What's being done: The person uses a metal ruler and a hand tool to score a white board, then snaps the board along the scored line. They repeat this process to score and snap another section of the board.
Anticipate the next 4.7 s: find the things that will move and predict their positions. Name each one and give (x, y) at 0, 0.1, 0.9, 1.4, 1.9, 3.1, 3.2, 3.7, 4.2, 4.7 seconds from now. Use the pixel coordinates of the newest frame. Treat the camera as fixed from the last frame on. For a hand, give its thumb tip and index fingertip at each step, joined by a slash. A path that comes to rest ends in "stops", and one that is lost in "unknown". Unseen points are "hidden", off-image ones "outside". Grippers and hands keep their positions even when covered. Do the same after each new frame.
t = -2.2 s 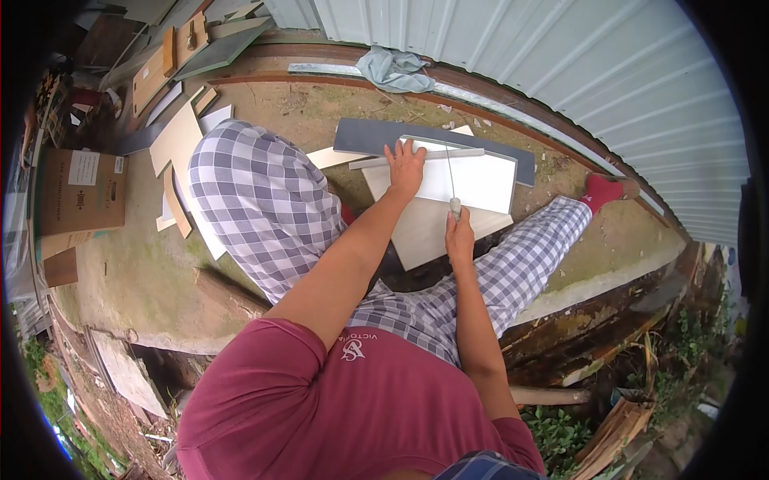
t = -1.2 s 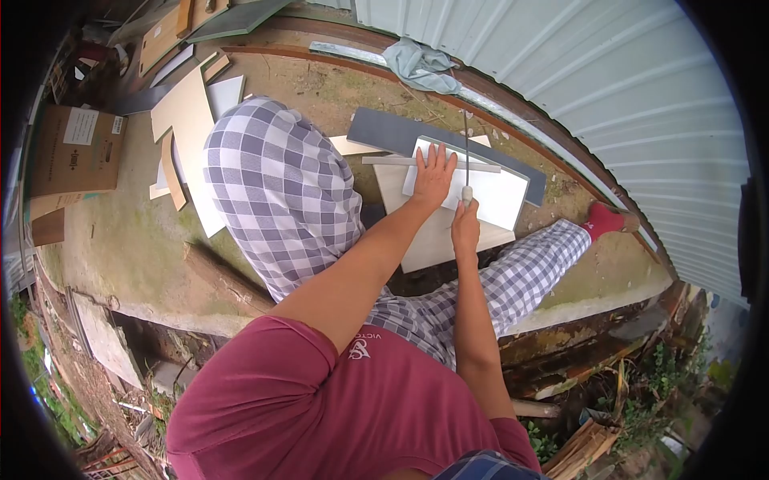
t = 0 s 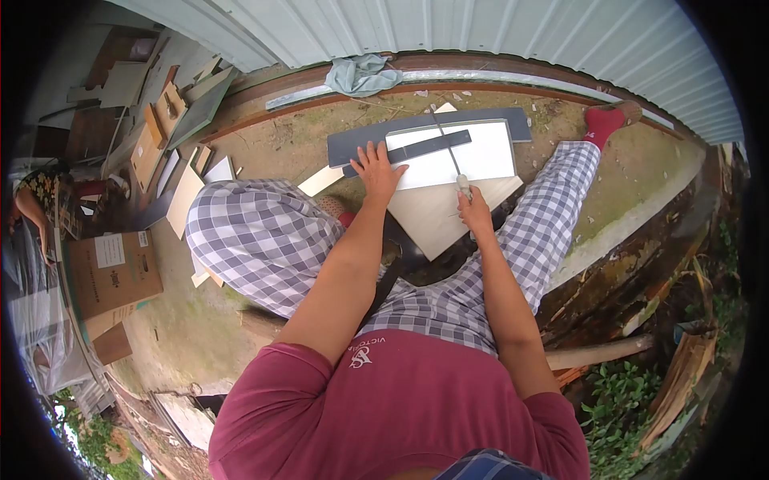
narrow grey strip: (408, 151) (410, 150) (453, 140) (455, 133) (448, 136) (437, 135) stops
thin-bladed hand saw with pale handle: (455, 163) (456, 164) (470, 152) (456, 154) (453, 158) (445, 146) (448, 156) (450, 162) (452, 172) (451, 172)
left hand: (406, 168)/(382, 143) (396, 168)/(374, 146) (427, 158)/(413, 151) (432, 154)/(424, 142) (414, 160)/(412, 148) (419, 149)/(414, 139) stops
right hand: (460, 194)/(468, 188) (460, 192)/(468, 185) (467, 184)/(471, 184) (464, 186)/(474, 177) (460, 188)/(467, 178) (450, 171)/(458, 168) (454, 185)/(463, 180) (455, 193)/(464, 187) (455, 200)/(465, 194) (456, 204)/(466, 197)

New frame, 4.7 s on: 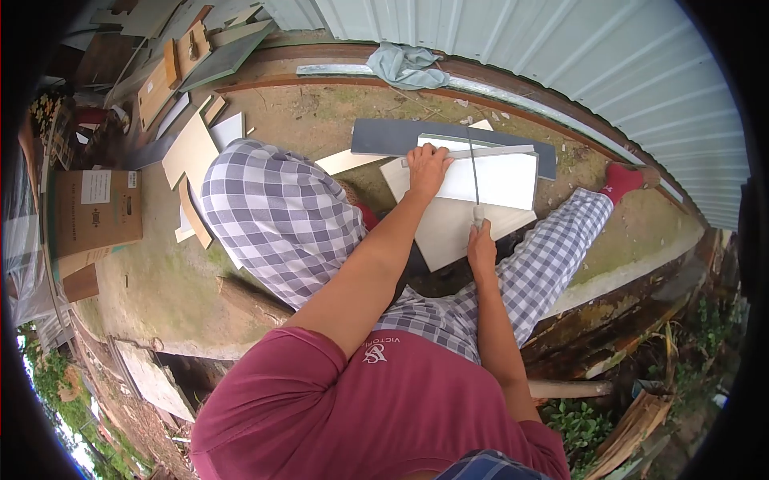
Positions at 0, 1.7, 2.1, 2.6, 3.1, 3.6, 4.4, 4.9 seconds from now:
thin-bladed hand saw with pale handle: (476, 191) (475, 173) stops
right hand: (473, 224)/(483, 219) (472, 207)/(481, 207) (470, 212)/(480, 210) unknown

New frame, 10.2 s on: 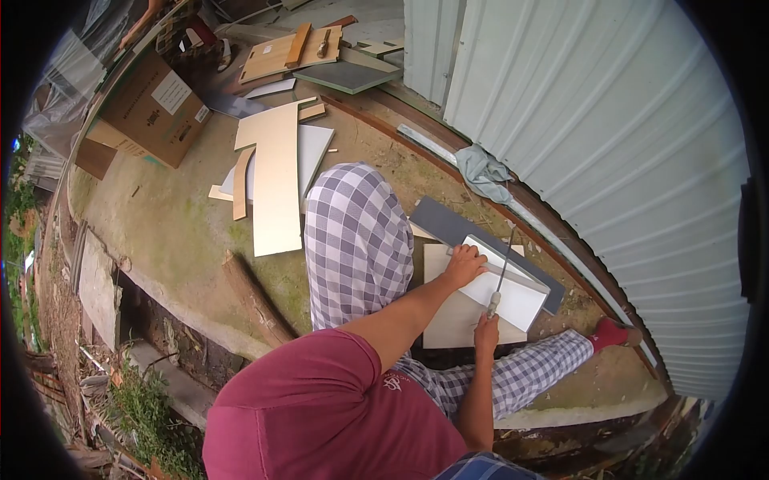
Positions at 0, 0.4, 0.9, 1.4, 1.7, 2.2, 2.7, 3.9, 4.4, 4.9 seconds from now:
thin-bladed hand saw with pale handle: (501, 278) (503, 269) (501, 265) (499, 270) (495, 279) (501, 277) (491, 279) (494, 272) (492, 280) (487, 286)
right hand: (484, 313)/(492, 315) (485, 299)/(492, 303) (484, 296)/(491, 299) (481, 301)/(490, 303) (477, 312)/(485, 313) (480, 307)/(487, 310) (472, 309)/(481, 311) (474, 304)/(482, 306) (473, 310)/(479, 313) (470, 313)/(475, 317)

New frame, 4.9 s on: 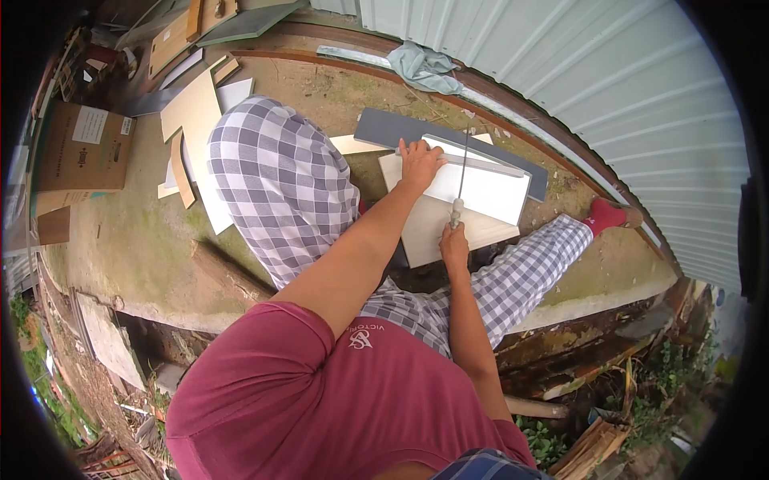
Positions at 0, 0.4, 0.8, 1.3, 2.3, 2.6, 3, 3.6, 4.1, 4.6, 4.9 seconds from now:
narrow grey strip: (461, 161) (457, 159) (465, 163) (476, 167) stops
thin-bladed hand saw with pale handle: (460, 186) (467, 185) (455, 182) (454, 184) (452, 190) (453, 172) (490, 173) (459, 178) (458, 181) (459, 190) (456, 171)
left hand: (444, 162)/(440, 153) (430, 165)/(424, 144) (430, 166)/(428, 154) (442, 168)/(443, 160) stops
right hand: (449, 221)/(456, 223) (458, 224)/(462, 224) (453, 223)/(458, 223) (445, 225)/(452, 226) (447, 224)/(455, 224) (448, 208)/(456, 208) (473, 204)/(473, 204) (456, 215)/(464, 215) (455, 213)/(463, 214) (457, 222)/(464, 221) (453, 202)/(461, 201)

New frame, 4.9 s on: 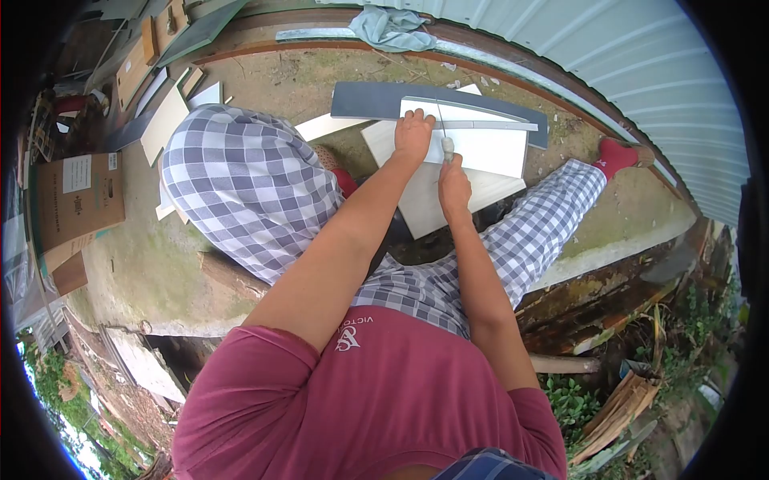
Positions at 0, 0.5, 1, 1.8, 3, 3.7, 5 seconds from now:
thin-bladed hand saw with pale handle: (443, 130) (445, 143) (446, 149) (442, 137) (446, 150) (442, 134) (446, 135)
right hand: (446, 163)/(455, 161) (448, 181)/(457, 179) (451, 184)/(459, 182) (454, 172)/(458, 169) (452, 185)/(459, 181) (451, 164)/(455, 164) (448, 164)/(454, 163)

